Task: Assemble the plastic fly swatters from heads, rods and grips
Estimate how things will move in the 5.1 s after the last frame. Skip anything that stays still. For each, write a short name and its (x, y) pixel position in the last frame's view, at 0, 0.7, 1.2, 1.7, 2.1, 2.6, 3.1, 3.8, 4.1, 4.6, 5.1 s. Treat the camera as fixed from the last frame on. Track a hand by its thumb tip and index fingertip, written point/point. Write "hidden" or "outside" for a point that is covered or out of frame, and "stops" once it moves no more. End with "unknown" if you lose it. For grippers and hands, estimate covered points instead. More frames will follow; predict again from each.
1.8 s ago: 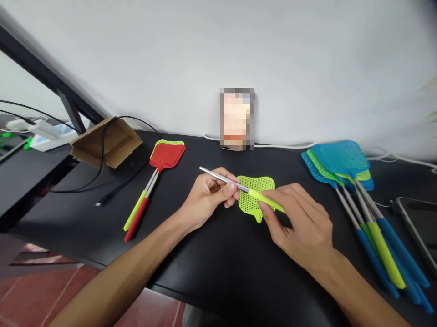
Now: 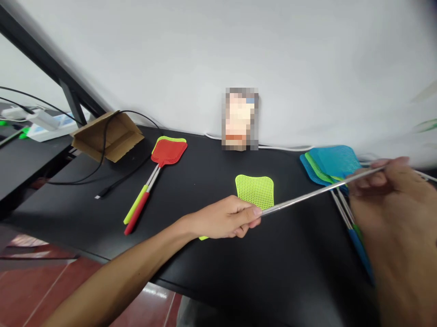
lime green swatter head: (255, 193) (255, 193) (255, 193) (255, 193) (255, 193) (258, 194) (306, 166) (305, 160) (305, 160) (299, 171) (295, 161)
telescopic metal rod: (318, 192) (266, 199) (285, 194) (249, 207) (254, 176) (242, 171) (252, 191) (257, 195) (256, 195) (254, 196) (253, 208)
lime green handle grip: (208, 236) (211, 233) (206, 235) (213, 243) (220, 212) (216, 208) (217, 221) (215, 224) (214, 225) (206, 229) (215, 245)
left hand: (267, 209)/(249, 230) (261, 201)/(248, 221) (262, 209)/(249, 225) (250, 191)/(253, 218) (250, 184)/(253, 199) (241, 174)/(246, 183) (254, 190)/(255, 201) (258, 197)/(262, 203) (258, 197)/(261, 202) (258, 200)/(260, 204) (258, 202)/(263, 220)
right hand: (376, 154)/(377, 169) (296, 177)/(289, 189) (330, 166)/(323, 179) (264, 188)/(262, 207) (286, 173)/(276, 173) (252, 201)/(266, 175) (306, 167)/(295, 172) (294, 174)/(291, 180) (291, 176)/(289, 182) (279, 185)/(275, 202) (288, 177)/(282, 190)

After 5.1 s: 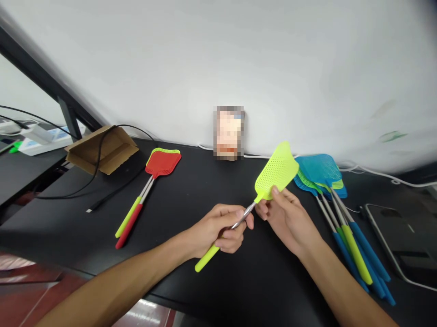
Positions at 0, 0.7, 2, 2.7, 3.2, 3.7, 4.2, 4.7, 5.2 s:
lime green swatter head: (277, 172) (275, 177) (307, 170) stops
telescopic metal rod: (243, 216) (245, 207) (324, 205) (321, 205) stops
lime green handle grip: (208, 256) (206, 253) hidden (337, 244) stops
red swatter head: (163, 163) (163, 163) (163, 163) (163, 163) (166, 162) (218, 145) (204, 153) (133, 135) (244, 148)
telescopic metal rod: (147, 191) (147, 191) (147, 191) hidden hidden (230, 190) (230, 190) (190, 164) (216, 215)
red handle grip: (130, 226) (130, 226) (130, 226) hidden hidden (241, 229) (246, 218) (265, 201) (275, 196)
left hand: (246, 211)/(251, 228) (250, 210)/(251, 224) (243, 217)/(246, 223) (159, 179)/(147, 176) (157, 176)/(154, 187) (231, 170)/(230, 183) (238, 193)/(241, 197) (189, 154)/(190, 159) (232, 185)/(238, 187)
right hand: (272, 186)/(268, 198) (261, 193)/(260, 210) (334, 215)/(339, 226) (249, 197)/(249, 196) (254, 194)/(251, 195) (258, 196)/(245, 200) (247, 207)/(243, 225) (258, 200)/(257, 197) (264, 193)/(261, 185)

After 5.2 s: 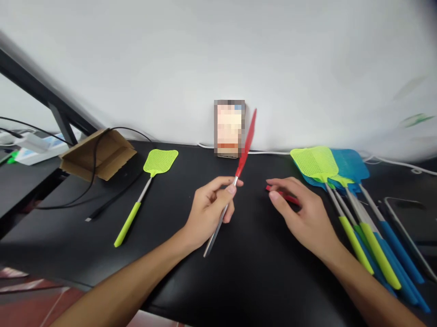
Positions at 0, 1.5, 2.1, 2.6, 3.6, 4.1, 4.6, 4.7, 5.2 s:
red swatter head: (247, 144) (280, 177) (318, 192) (268, 180) (252, 204) stops
telescopic metal rod: (220, 221) (230, 234) (233, 253) (224, 240) (209, 202) (204, 206) (214, 213) (218, 204) (213, 173)
red handle grip: (284, 195) (281, 184) (281, 184) (281, 184) (281, 184) (281, 184) (281, 192) (282, 191) (280, 208)
left hand: (236, 186)/(243, 187) (251, 207)/(247, 224) (260, 232)/(258, 252) (256, 209)/(261, 223) (221, 174)/(218, 182) (224, 185)/(208, 197) (222, 189)/(215, 202) (224, 183)/(219, 195) (202, 161)/(203, 166)
right hand: (272, 193)/(267, 184) (275, 200)/(269, 214) (278, 206)/(282, 217) (268, 214)/(261, 198) (269, 200)/(272, 187) (282, 190)/(288, 179) (279, 191)/(284, 190) (280, 191)/(284, 191) (272, 209)/(271, 203)

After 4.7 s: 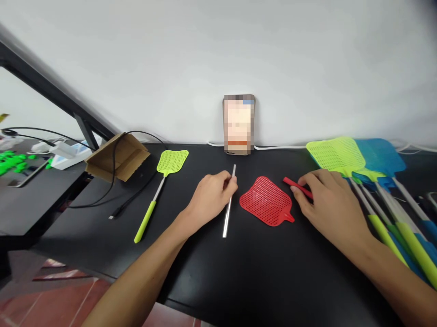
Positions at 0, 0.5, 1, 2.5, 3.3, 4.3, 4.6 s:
telescopic metal rod: (229, 202) (223, 170) (233, 174) (240, 186) (262, 201) (279, 211) (358, 198)
red handle grip: (298, 187) (300, 204) (300, 203) (287, 209) (243, 244) (227, 257) (212, 262)
left hand: (235, 180)/(230, 193) (212, 158)/(213, 163) (223, 163)/(221, 167) (250, 188)/(250, 194) (264, 198)/(258, 224) (277, 211)/(264, 237) (284, 226)/(265, 247)
right hand: (295, 187)/(300, 187) (288, 206)/(286, 199) (287, 208)/(283, 199) (283, 214)/(279, 213) (278, 209)/(274, 227) (283, 206)/(275, 207) outside

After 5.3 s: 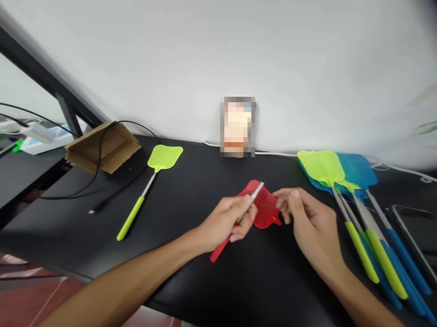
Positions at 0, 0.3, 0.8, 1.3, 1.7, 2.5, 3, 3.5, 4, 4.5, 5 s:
red swatter head: (260, 204) (261, 205) (333, 164) (315, 172) (313, 172) (310, 194) (273, 161) (354, 166) (344, 170) stops
telescopic metal rod: (251, 200) (237, 187) (256, 212) (263, 211) (261, 211) (261, 218) (250, 199) (379, 227) (365, 210) stops
red handle grip: (220, 250) (221, 231) (224, 249) (228, 251) (223, 251) (204, 272) (215, 272) (415, 283) (408, 262) stops
lime green swatter head: (165, 157) (165, 157) (165, 157) (165, 157) (165, 157) (165, 157) (165, 157) (165, 157) (165, 157) (151, 122) (210, 146)
telescopic metal rod: (149, 184) (149, 184) (149, 184) (149, 184) (149, 184) (149, 184) (149, 184) (149, 184) (149, 184) (181, 181) (249, 187)
lime green handle grip: (130, 218) (130, 218) (130, 218) (130, 218) (130, 218) (130, 218) (130, 218) (130, 218) (130, 218) (203, 243) (295, 225)
left hand: (253, 196)/(253, 219) (240, 181)/(247, 192) (262, 207)/(267, 210) (266, 216)/(269, 212) (266, 214)/(273, 212) (267, 222)/(259, 243) (256, 204)/(259, 212) (270, 230)/(273, 234) (147, 190)/(137, 182) (187, 194)/(193, 198) (266, 193)/(268, 190)
right hand: (287, 194)/(276, 199) (250, 221)/(269, 206) (317, 184)/(311, 200) (300, 192)/(297, 206) (298, 194)/(296, 210) (285, 210)/(288, 239) (262, 218)/(256, 222) (366, 265)/(375, 265) (367, 220)/(370, 217) (271, 219)/(257, 212) (282, 210)/(269, 231)

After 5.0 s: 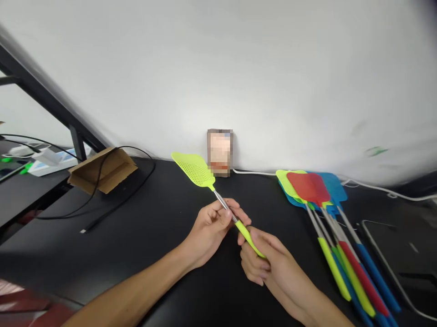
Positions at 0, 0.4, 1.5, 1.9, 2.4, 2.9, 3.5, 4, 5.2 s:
lime green swatter head: (194, 169) (180, 167) (278, 197) (276, 202) (286, 216) (281, 200) (245, 219) (242, 222) (242, 222)
telescopic metal rod: (225, 205) (218, 205) (242, 226) (246, 236) (244, 233) (247, 238) (213, 227) (212, 219) (210, 225)
lime green handle grip: (250, 239) (239, 230) (259, 200) (259, 200) (259, 200) (259, 200) (259, 200) (259, 200) (265, 210)
left hand: (234, 211)/(239, 208) (229, 211)/(228, 212) (247, 229)/(250, 225) (249, 233)/(245, 250) (248, 237)/(251, 246) (251, 236)/(245, 256) (216, 196)/(220, 201) (222, 202)/(224, 190) (215, 210)/(206, 219)
right hand: (251, 227)/(240, 247) (247, 237)/(232, 242) (272, 219)/(267, 224) (270, 218)/(263, 241) (259, 240)/(266, 249) (274, 218)/(267, 232) (252, 224)/(270, 240) (253, 229)/(268, 239) (273, 208)/(277, 206)

